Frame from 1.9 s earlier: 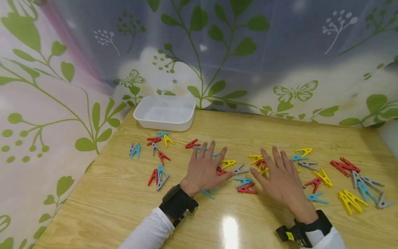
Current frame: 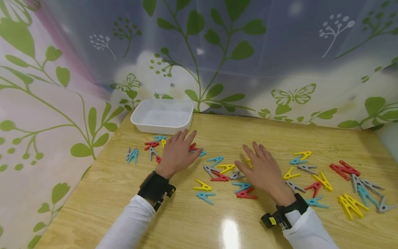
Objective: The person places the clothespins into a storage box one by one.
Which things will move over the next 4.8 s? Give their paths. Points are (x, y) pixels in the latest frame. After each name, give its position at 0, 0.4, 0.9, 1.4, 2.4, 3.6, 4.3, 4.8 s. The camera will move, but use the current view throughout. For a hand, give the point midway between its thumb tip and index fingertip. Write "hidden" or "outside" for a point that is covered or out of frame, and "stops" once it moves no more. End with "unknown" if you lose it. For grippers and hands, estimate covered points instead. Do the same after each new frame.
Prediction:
white plastic storage box: (162, 116) (162, 116) (162, 116) (162, 116) (167, 116) (208, 121) (234, 123) (236, 124)
left hand: (199, 140) (186, 133) (173, 128) (169, 128) (175, 129) (218, 136) (243, 138) (215, 114)

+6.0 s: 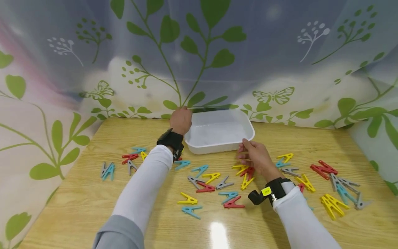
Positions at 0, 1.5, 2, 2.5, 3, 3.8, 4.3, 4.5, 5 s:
white plastic storage box: (219, 131) (223, 139) stops
left hand: (190, 117) (190, 147) (192, 150) (193, 150) (194, 150) (199, 131) (202, 127) (201, 127) (203, 132)
right hand: (239, 142) (245, 125) (243, 123) (242, 122) (243, 122) (262, 129) (265, 142) (265, 145) (274, 148)

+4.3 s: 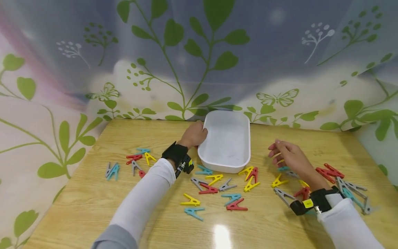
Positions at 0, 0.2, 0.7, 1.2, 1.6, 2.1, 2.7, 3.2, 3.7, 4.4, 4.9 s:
right hand: (268, 144) (269, 147) (277, 151) (299, 154) (323, 160) (324, 165) (332, 166) (323, 167) stops

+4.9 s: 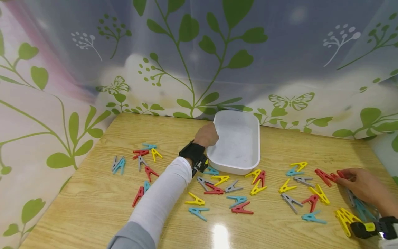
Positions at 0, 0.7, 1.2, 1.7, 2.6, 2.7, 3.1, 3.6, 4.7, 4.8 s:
red clothespin: (341, 175) (278, 140) (241, 143) (235, 155) stops
red clothespin: (325, 176) (325, 176) (325, 176) (325, 176) (325, 176) (325, 176) (326, 177) (323, 176) (237, 162) (239, 164)
right hand: (332, 173) (272, 140) (237, 143) (240, 144) (308, 158) (312, 162) (320, 174) (319, 176) (241, 154) (242, 154)

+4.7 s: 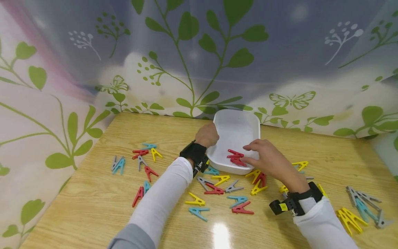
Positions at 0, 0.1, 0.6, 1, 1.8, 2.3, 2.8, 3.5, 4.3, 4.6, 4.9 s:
yellow clothespin: (300, 165) (300, 165) hidden hidden (299, 165) (295, 167) (298, 168) (255, 144) (223, 159) stops
right hand: (242, 154) (242, 153) (267, 151) (292, 157) (292, 163) (286, 166) (288, 166) (247, 144) (238, 147) (254, 143) (277, 153)

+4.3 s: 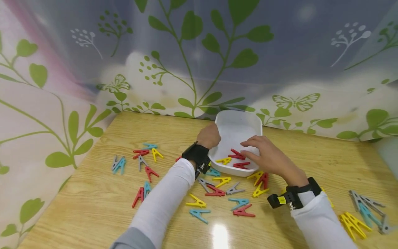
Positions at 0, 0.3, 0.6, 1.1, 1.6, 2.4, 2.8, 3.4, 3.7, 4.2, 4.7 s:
light blue clothespin: (292, 176) (292, 176) (292, 176) (292, 176) (290, 174) (282, 149) (250, 140) (226, 147) stops
right hand: (240, 148) (257, 145) (279, 155) (287, 169) (287, 173) (279, 151) (251, 144) (235, 145) (248, 145) (286, 154) (306, 179)

